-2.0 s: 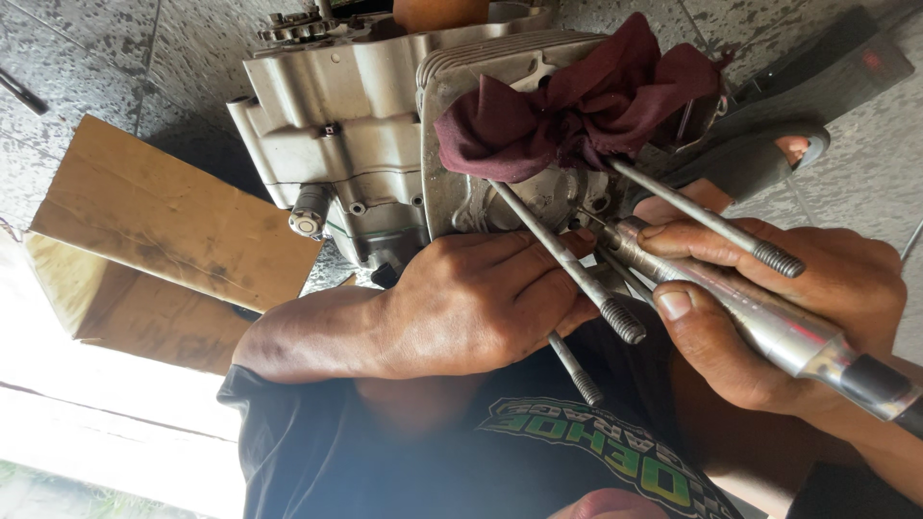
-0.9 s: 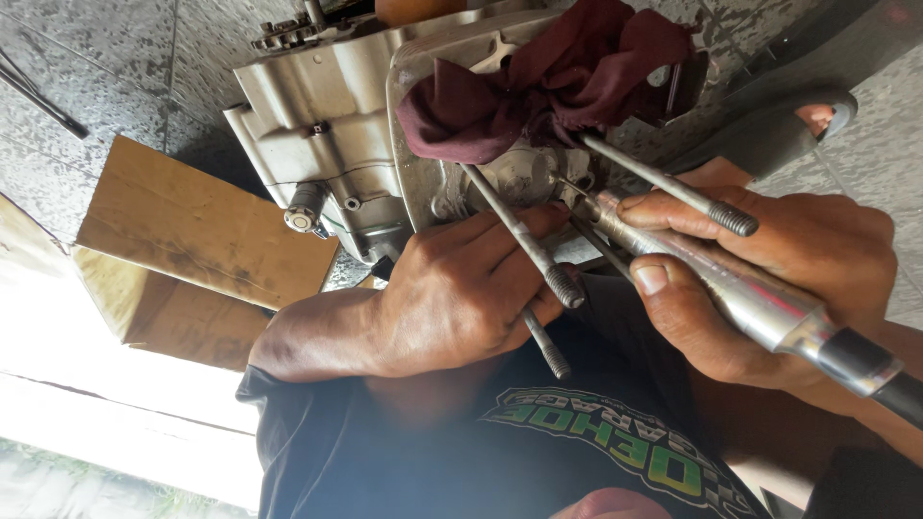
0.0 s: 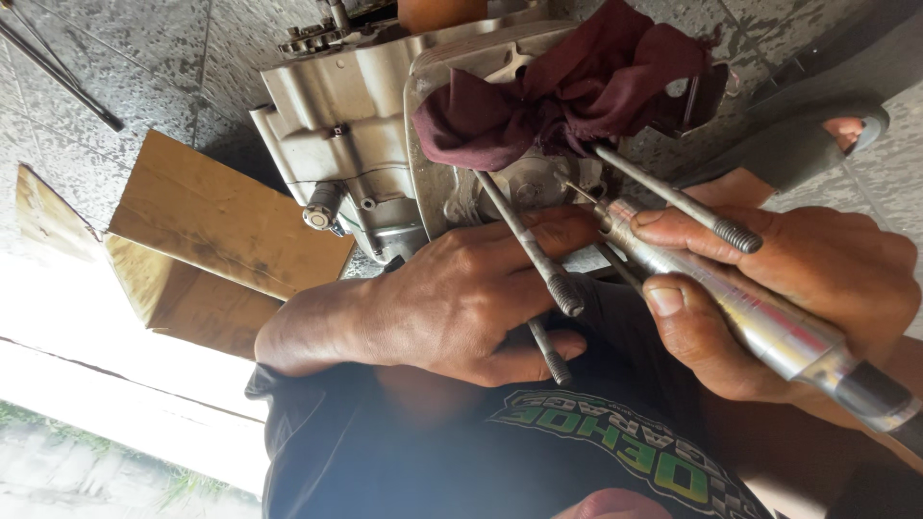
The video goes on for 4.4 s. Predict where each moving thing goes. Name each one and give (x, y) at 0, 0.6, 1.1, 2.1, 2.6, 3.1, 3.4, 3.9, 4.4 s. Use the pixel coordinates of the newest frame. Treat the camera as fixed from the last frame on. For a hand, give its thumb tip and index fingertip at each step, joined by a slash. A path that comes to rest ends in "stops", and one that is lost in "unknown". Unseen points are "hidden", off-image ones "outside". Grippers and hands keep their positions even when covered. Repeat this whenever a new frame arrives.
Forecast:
silver rotary grinder handpiece: (747, 307) (743, 307) (738, 313) (761, 313) (743, 290) (738, 292) stops
left hand: (565, 362)/(551, 299) (529, 395)/(540, 293) (498, 363)/(547, 234) (508, 364)/(550, 267) (525, 328)/(529, 292) (551, 322)/(523, 286) (558, 316)/(523, 290) (565, 311)/(544, 278) (570, 307)/(545, 282)
right hand: (648, 290)/(659, 220) (649, 299)/(659, 218) (644, 295)/(652, 218) (651, 302)/(654, 221) (640, 281)/(651, 206) (648, 272)/(655, 207) (640, 270)/(646, 203) (640, 286)/(639, 233) (645, 284)/(646, 226)

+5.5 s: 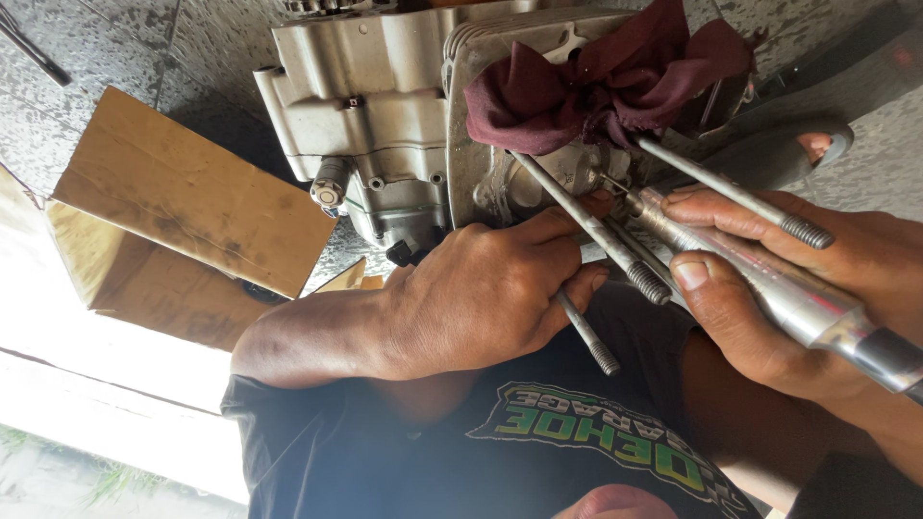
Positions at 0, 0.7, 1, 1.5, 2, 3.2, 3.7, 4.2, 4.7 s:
silver rotary grinder handpiece: (763, 283) (767, 282) (769, 283) (787, 275) (798, 276) (797, 278) (803, 274) stops
left hand: (599, 290)/(568, 269) (603, 288)/(567, 268) (607, 290)/(568, 270) (615, 287)/(573, 273) (618, 285)/(571, 273) stops
right hand: (677, 271)/(683, 211) (684, 263)/(690, 205) (683, 266)/(688, 206) (701, 259)/(711, 197) (712, 265)/(715, 196) (705, 265)/(713, 201) (715, 258)/(723, 198) (707, 258)/(716, 198) (715, 252)/(720, 192)

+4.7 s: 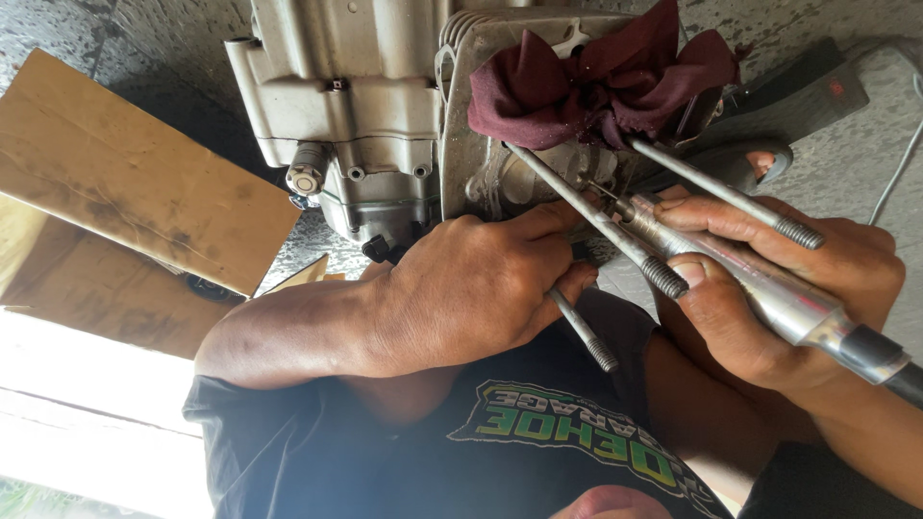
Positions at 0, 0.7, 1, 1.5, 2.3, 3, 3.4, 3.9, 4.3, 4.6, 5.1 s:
silver rotary grinder handpiece: (751, 283) (759, 279) (762, 279) (766, 279) (770, 277) stops
right hand: (673, 262)/(677, 207) (681, 260)/(683, 207) (680, 259)/(685, 204) (681, 257)/(685, 201) (683, 254)/(685, 204) (690, 252)/(695, 199) stops

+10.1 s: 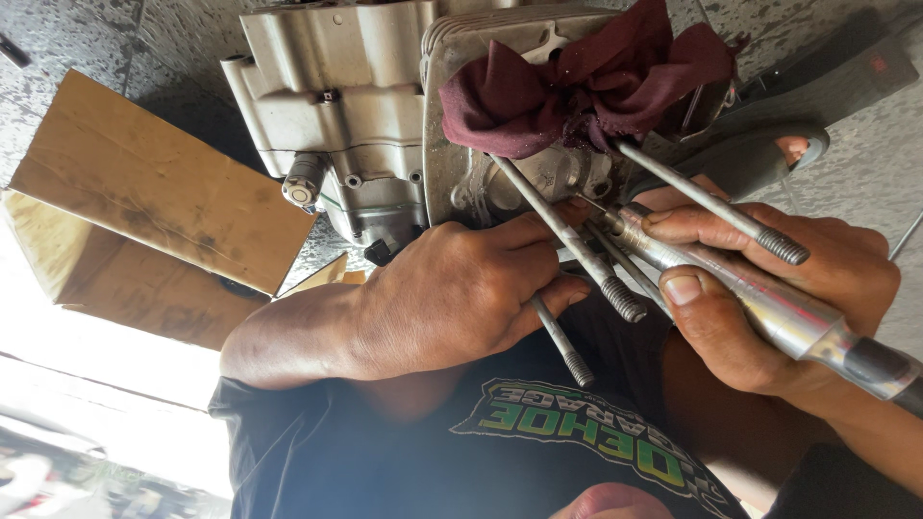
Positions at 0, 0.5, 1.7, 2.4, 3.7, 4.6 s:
silver rotary grinder handpiece: (747, 294) (748, 290) (779, 288) (769, 281) stops
left hand: (581, 308)/(538, 279) (581, 306)/(551, 268) stops
right hand: (665, 265)/(672, 209) (668, 261)/(670, 208) (693, 251)/(691, 203) (687, 257)/(691, 199) stops

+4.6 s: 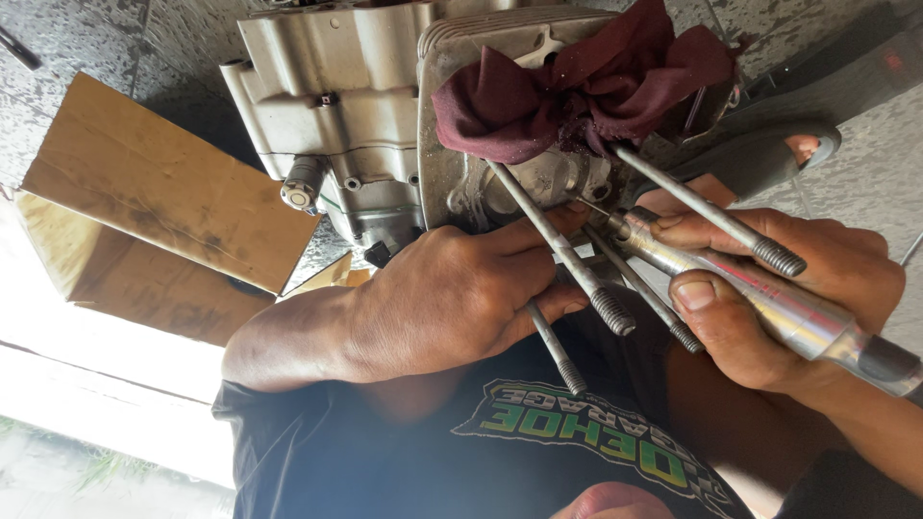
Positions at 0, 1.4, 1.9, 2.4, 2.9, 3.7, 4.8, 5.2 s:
silver rotary grinder handpiece: (753, 294) (762, 291) (771, 285) (793, 282) (813, 278) (821, 277) stops
left hand: (577, 316)/(543, 274) (582, 316)/(544, 276) (588, 316)/(544, 279) (605, 313)/(556, 279) (615, 317)/(558, 287) (625, 310)/(564, 281) (637, 308)/(590, 270) (636, 308)/(591, 272)
right hand: (673, 271)/(676, 215) (677, 275)/(686, 214) (687, 267)/(699, 213) (705, 267)/(716, 211) (727, 269)/(746, 210) (746, 276)/(767, 213) (759, 259)/(769, 196) (761, 262)/(763, 195)

